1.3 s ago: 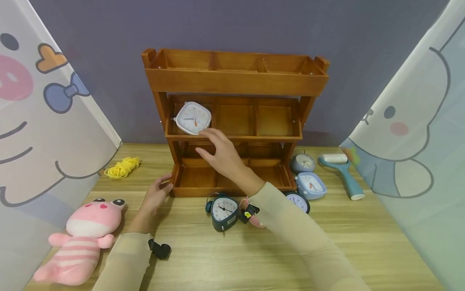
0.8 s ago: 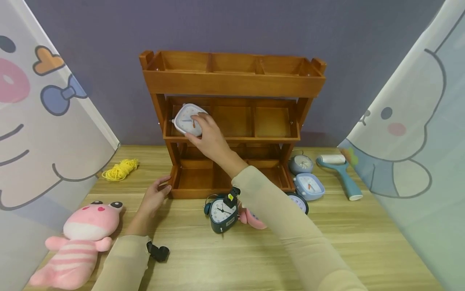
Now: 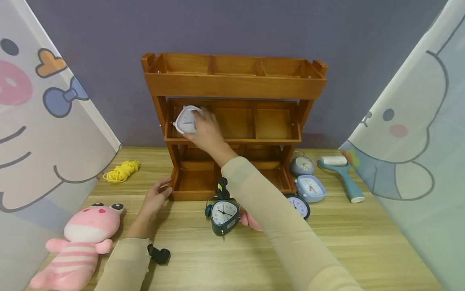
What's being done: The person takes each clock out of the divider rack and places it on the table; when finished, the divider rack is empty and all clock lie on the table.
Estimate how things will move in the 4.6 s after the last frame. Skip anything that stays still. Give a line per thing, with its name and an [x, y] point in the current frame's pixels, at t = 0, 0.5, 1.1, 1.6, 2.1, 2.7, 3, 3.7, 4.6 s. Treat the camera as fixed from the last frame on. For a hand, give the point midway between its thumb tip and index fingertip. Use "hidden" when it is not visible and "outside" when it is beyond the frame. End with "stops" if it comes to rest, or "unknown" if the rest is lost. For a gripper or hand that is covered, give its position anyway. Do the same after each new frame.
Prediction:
white square alarm clock: [190, 120] [189, 121] [189, 119] [191, 118] [195, 132] [204, 167] [200, 181] [188, 205] [185, 212]
right hand: [184, 122] [183, 120] [182, 118] [185, 118] [189, 132] [198, 171] [195, 186] [182, 209] [178, 217]

